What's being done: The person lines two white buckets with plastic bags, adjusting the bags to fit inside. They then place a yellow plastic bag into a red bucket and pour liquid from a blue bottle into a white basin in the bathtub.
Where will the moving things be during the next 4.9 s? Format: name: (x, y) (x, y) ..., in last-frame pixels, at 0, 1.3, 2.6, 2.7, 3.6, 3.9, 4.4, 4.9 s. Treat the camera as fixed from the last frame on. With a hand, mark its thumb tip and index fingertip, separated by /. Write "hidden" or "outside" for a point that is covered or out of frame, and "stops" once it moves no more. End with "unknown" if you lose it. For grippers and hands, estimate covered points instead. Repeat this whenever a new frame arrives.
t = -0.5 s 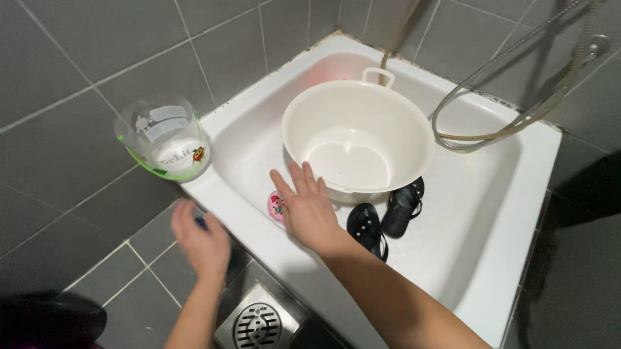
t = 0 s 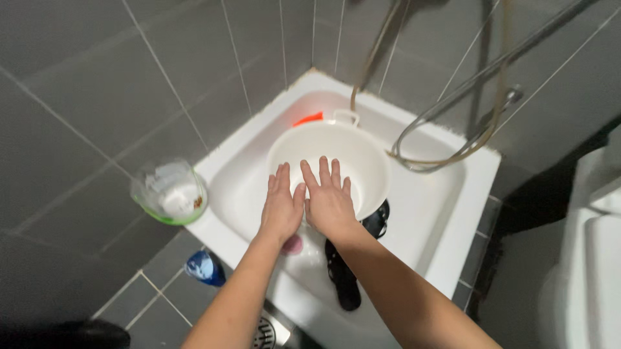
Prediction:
left hand: (303, 187)/(284, 165) outside outside outside (427, 115)/(387, 67) (399, 154)/(351, 104) (382, 174)/(329, 117) (368, 182)/(316, 124)
right hand: (309, 202)/(304, 162) outside outside outside (507, 55)/(508, 34) (484, 108)/(484, 85) (481, 136)/(496, 109) (469, 122)/(493, 89)

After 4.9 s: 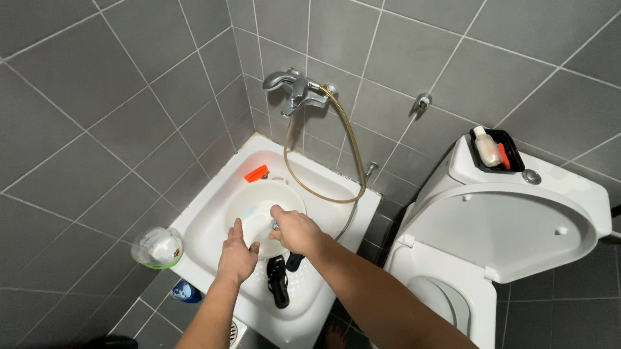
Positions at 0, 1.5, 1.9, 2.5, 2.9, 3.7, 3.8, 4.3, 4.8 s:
chrome handheld bidet sprayer: (276, 225) (282, 228) (281, 225) (287, 213) (288, 207) (288, 200) stops
left hand: (257, 245)/(235, 219) (258, 246)/(234, 221) (259, 246)/(235, 220) (263, 237)/(240, 211) (266, 234)/(242, 209) (262, 233)/(238, 209) (261, 232)/(237, 209) (256, 236)/(233, 213) (253, 246)/(231, 223)
right hand: (270, 236)/(281, 221) (280, 236)/(287, 218) (281, 235)/(286, 215) (285, 223)/(291, 205) (285, 218)/(290, 199) (285, 213)/(289, 190) (285, 214)/(289, 191) (292, 211)/(299, 196) (287, 209)/(294, 191)

